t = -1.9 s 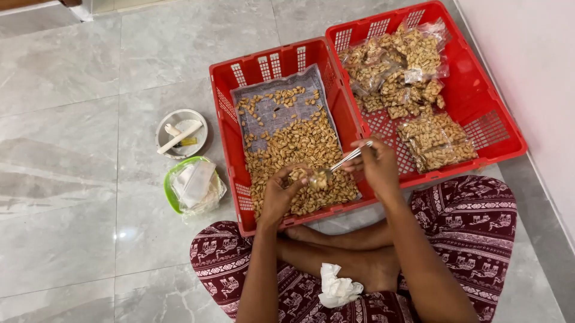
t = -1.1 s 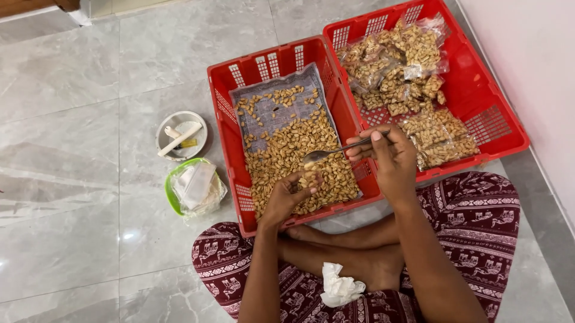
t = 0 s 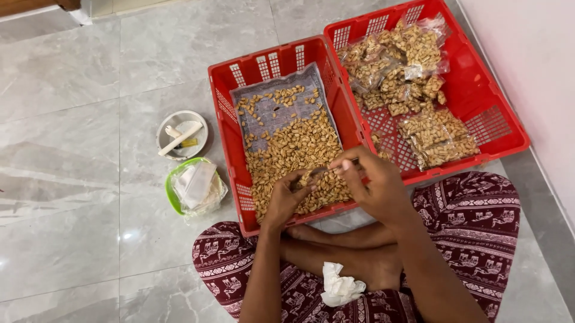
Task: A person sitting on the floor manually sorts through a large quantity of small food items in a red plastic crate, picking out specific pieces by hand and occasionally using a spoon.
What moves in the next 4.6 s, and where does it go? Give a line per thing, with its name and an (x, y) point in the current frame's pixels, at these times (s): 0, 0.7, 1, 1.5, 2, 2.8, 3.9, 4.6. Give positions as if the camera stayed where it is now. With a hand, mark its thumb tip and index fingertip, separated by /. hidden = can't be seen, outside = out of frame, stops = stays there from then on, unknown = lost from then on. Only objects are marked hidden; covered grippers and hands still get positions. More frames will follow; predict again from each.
metal spoon: (331, 167) (328, 170) (327, 169) (322, 170) (322, 174) hidden (327, 201) (327, 201)
small clear bag of nuts: (307, 180) (305, 182) (305, 181) (301, 180) (291, 175) (301, 179) (304, 186) (307, 183)
left hand: (314, 192)/(308, 175) (312, 191)/(306, 173) (314, 191)/(308, 173) (314, 188)/(307, 167) (284, 171)/(289, 162) (302, 180)/(301, 170) (301, 188)/(300, 185) (304, 184)/(302, 187)
right hand: (344, 162)/(336, 164) (341, 164)/(330, 167) (342, 161)/(332, 164) (344, 158)/(332, 163) (334, 180)/(324, 179) (310, 177)/(307, 172) (308, 182)/(308, 186) (310, 182)/(313, 182)

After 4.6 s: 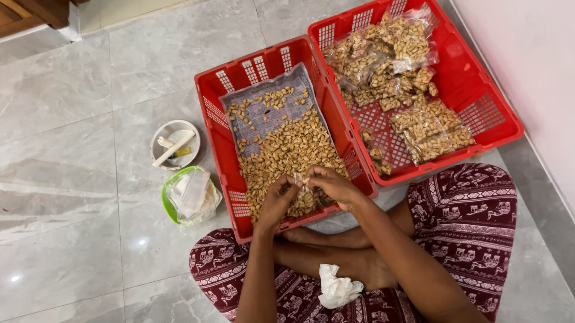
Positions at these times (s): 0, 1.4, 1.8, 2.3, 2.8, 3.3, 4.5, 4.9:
left hand: (300, 186)/(298, 188) (301, 185)/(300, 188) (300, 185)/(300, 181) (294, 181)/(294, 177) (296, 180)/(295, 177) (293, 178)/(292, 177) (297, 180)/(297, 180) (293, 181)/(291, 184)
right hand: (305, 183)/(308, 183) (309, 174)/(311, 181) (310, 168)/(304, 172) (302, 177)/(300, 173) (300, 181)/(299, 177) (298, 185)/(298, 189) (299, 196)/(293, 182) (301, 202)/(295, 195)

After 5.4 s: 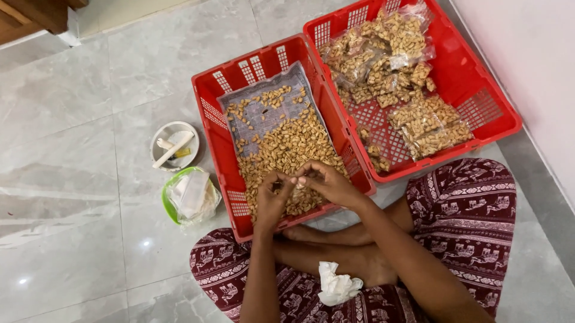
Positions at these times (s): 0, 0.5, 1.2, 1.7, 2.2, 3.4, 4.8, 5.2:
crumpled white tissue: (338, 286) (338, 286) (338, 286) (338, 286) (338, 286) (339, 289) (340, 282) (343, 275)
left hand: (298, 180)/(295, 184) (299, 182)/(296, 186) (301, 183)/(299, 187) (297, 181)/(293, 184) (299, 183)/(295, 185) (323, 291)/(328, 273) (326, 272)/(331, 259) (335, 259)/(337, 256)
right hand: (300, 180)/(298, 177) (304, 181)/(303, 182) (303, 179)/(304, 166) (301, 179)/(296, 178) (297, 188)/(305, 202) (297, 190)/(296, 175) (302, 189)/(301, 175) (303, 194)/(301, 179)

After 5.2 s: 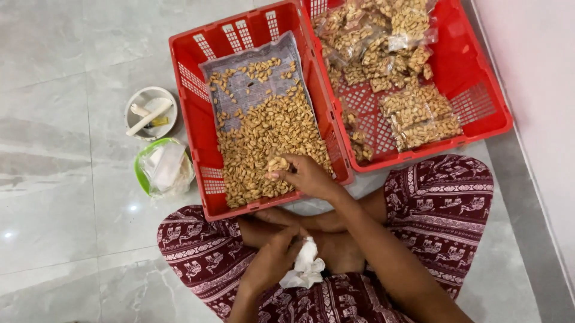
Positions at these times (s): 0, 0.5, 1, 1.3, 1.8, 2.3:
left hand: (302, 245)/(304, 242) (287, 205)/(292, 203) (266, 158)/(266, 161) (280, 168)/(274, 160) (275, 163)/(274, 163) (270, 166)/(255, 150)
right hand: (276, 176)/(276, 159) (278, 169)/(276, 159) (272, 164)/(271, 153) (280, 160)/(278, 157) stops

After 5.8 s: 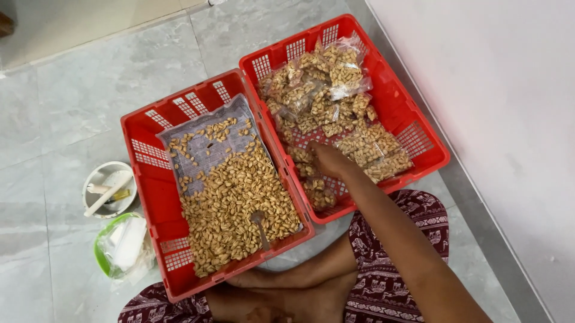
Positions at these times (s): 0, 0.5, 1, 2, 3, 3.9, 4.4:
small sealed nut packet: hidden hidden (327, 138) (307, 128) (324, 123) hidden hidden
small sealed nut packet: hidden hidden hidden hidden hidden (331, 113) (341, 95)
right hand: (315, 161)/(309, 153) (319, 163)/(311, 151) (334, 140)/(322, 133) (312, 128)/(303, 127) (323, 139)/(327, 109) (328, 132)/(321, 115) (340, 103)/(339, 96)

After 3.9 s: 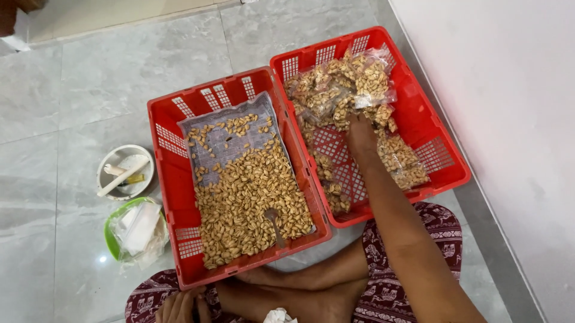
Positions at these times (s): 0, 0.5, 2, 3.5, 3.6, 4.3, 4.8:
small sealed nut packet: (358, 117) (373, 100) (360, 118) hidden hidden hidden hidden
empty clear plastic bag: hidden hidden hidden (128, 222) (134, 213) (164, 213) (257, 205)
left hand: (201, 299)/(200, 289) (200, 301)/(198, 291) (200, 298)/(200, 290) (137, 230)/(140, 222) (152, 216)/(146, 213) (167, 209)/(157, 203) (252, 206)/(248, 206)
right hand: (354, 135)/(348, 118) (371, 107)/(370, 101) (342, 141)/(336, 139) (271, 210)/(258, 193) (277, 205)/(267, 186) (285, 208)/(274, 192) (279, 214)/(264, 200)

